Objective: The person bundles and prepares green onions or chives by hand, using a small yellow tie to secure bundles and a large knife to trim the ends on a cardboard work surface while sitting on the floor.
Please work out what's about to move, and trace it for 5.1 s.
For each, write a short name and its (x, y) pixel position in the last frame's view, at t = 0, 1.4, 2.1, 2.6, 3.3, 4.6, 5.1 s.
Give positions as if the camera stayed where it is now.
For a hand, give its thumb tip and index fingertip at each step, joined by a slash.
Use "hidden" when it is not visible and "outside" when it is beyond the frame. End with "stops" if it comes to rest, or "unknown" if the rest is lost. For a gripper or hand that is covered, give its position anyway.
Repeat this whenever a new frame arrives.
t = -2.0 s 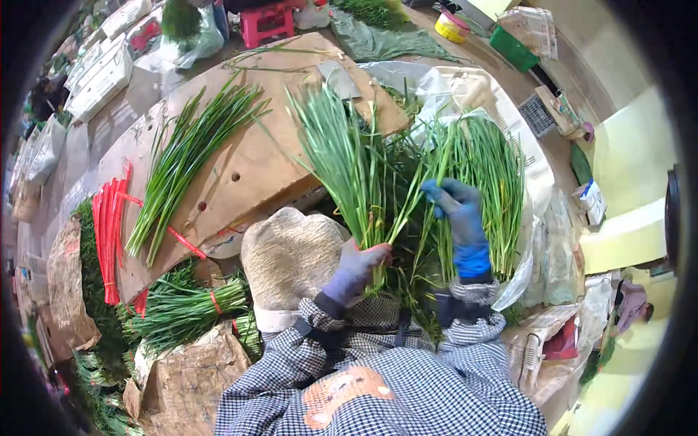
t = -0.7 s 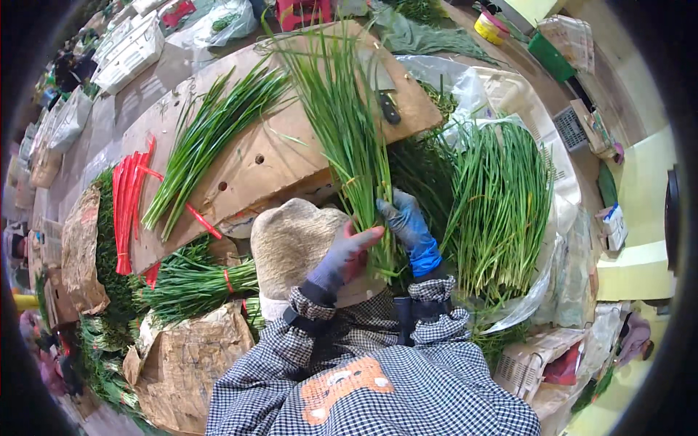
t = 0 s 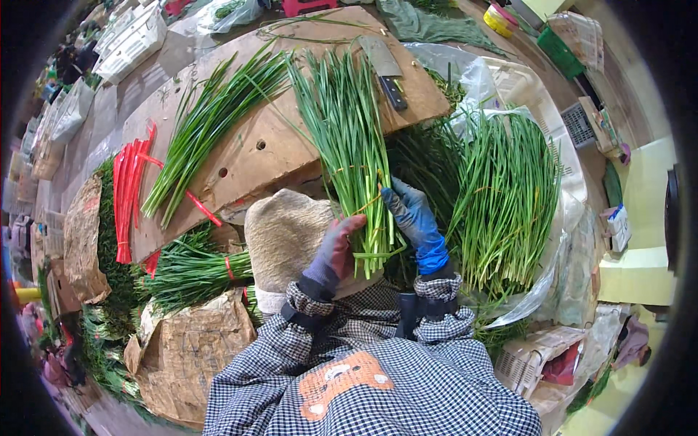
bunch of green chives: (351, 158) (378, 142) (376, 185) (340, 149) (357, 5) (375, 147) (366, 255)
left hand: (361, 217)/(371, 209) (401, 259)/(391, 225) (336, 155)/(371, 164) (361, 109)/(369, 101) outside (278, 32)/(309, 15) (310, 247)/(317, 239)
right hand: (381, 194)/(381, 173) (380, 221)/(388, 206) (397, 267)/(397, 246) (377, 262)/(371, 225) (338, 63)/(346, 40) (422, 254)/(426, 228) (483, 332)/(480, 329)

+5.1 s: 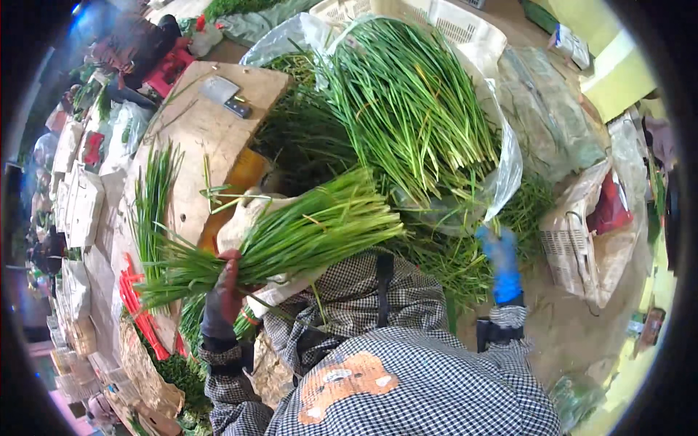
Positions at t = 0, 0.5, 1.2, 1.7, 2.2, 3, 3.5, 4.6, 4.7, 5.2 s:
bunch of green chives: (286, 242) (292, 238) (306, 237) (299, 240) (293, 243) (292, 229) (289, 225) (287, 230) stops
left hand: (233, 264)/(239, 255) (237, 254)/(233, 245) (245, 259)/(234, 246) (244, 265)/(236, 255) (242, 260)/(237, 255) (227, 257)/(226, 242) (229, 262)/(220, 250) (226, 267)/(220, 251) (227, 264)/(221, 248) (218, 267)/(217, 251)
right hand: (480, 233)/(479, 232) (421, 226)/(427, 199) (488, 230)/(487, 216) (403, 198)/(402, 195) (370, 230)/(364, 220) (380, 208)/(375, 195) (448, 225)/(449, 220) (453, 206)/(457, 205) (439, 212)/(443, 210) (433, 197)/(435, 194)

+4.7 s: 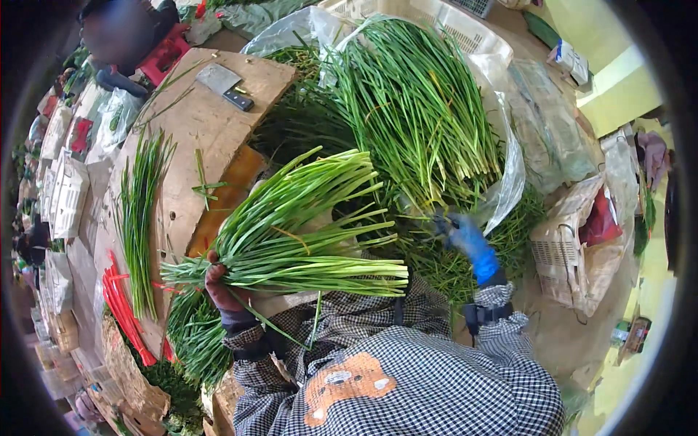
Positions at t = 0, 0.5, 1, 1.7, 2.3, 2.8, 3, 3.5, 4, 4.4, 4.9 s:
right hand: (438, 222)/(441, 219) (433, 207)/(434, 203) (420, 237)/(420, 224) (378, 228)/(378, 223) (439, 275)/(438, 257) (458, 246)/(454, 241) (494, 264)/(495, 254) (375, 262)/(370, 256) (411, 238)/(409, 223) (361, 254)/(367, 252) (375, 234)/(377, 224)

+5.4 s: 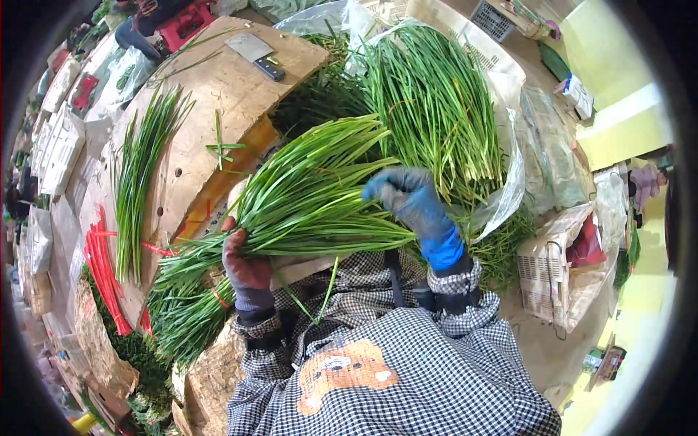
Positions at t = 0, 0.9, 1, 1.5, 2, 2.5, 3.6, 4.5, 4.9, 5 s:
bunch of green chives: (297, 202) (298, 203) (299, 203) (286, 215) stops
left hand: (237, 236)/(233, 214) (233, 238)/(228, 215) (232, 238)/(228, 215) (220, 249)/(219, 226) stops
right hand: (366, 190)/(363, 190) (518, 191)/(515, 185) (514, 216)/(512, 211) (373, 142)/(374, 131) (371, 151)/(366, 146) (421, 135)/(416, 125) (424, 215)/(422, 202) (386, 229)/(383, 214) (389, 218)/(386, 212) (399, 209)/(398, 204)

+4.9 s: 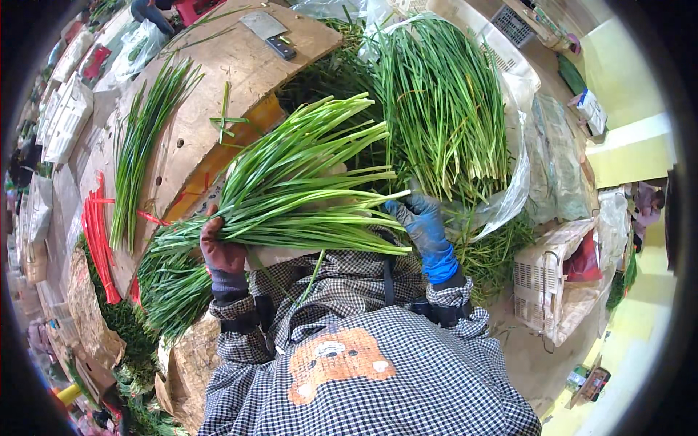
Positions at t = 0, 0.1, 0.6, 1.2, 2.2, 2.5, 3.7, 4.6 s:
right hand: (388, 205)/(386, 200) (399, 198)/(399, 193) (379, 206)/(383, 200) (336, 198)/(335, 198) (357, 194)/(361, 187) (446, 183)/(445, 184) (391, 219)/(391, 208) (437, 204)/(434, 202)

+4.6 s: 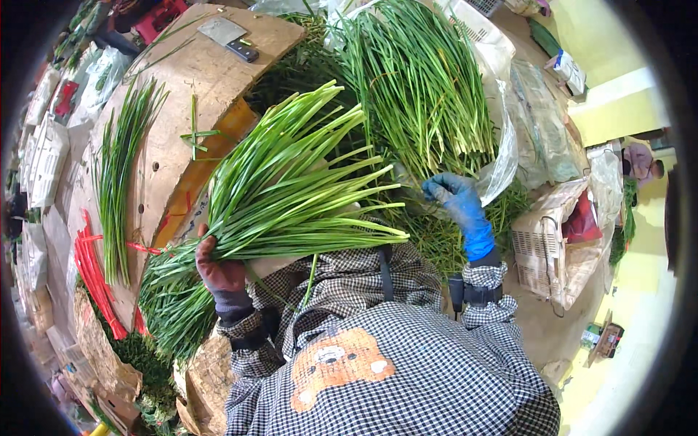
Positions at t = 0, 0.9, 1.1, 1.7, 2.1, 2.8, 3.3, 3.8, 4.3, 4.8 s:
bunch of green chives: (281, 192) (280, 195) (280, 196) (274, 196) (259, 206) (277, 203) (280, 203) (268, 210) (248, 226) (246, 238)
single chive stalk: hidden (445, 221) (472, 217) hidden hidden hidden hidden hidden hidden hidden
left hand: (209, 241)/(206, 220) (209, 242)/(205, 221) (207, 241)/(205, 220) (188, 246)/(205, 223) (193, 245)/(215, 224) (208, 228)/(218, 218) (205, 233)/(212, 225) (192, 247)/(200, 237) (190, 269)/(187, 254) (192, 279)/(189, 266)
right hand: (427, 186)/(423, 186) (525, 214)/(520, 213) (553, 212)/(549, 208) unknown

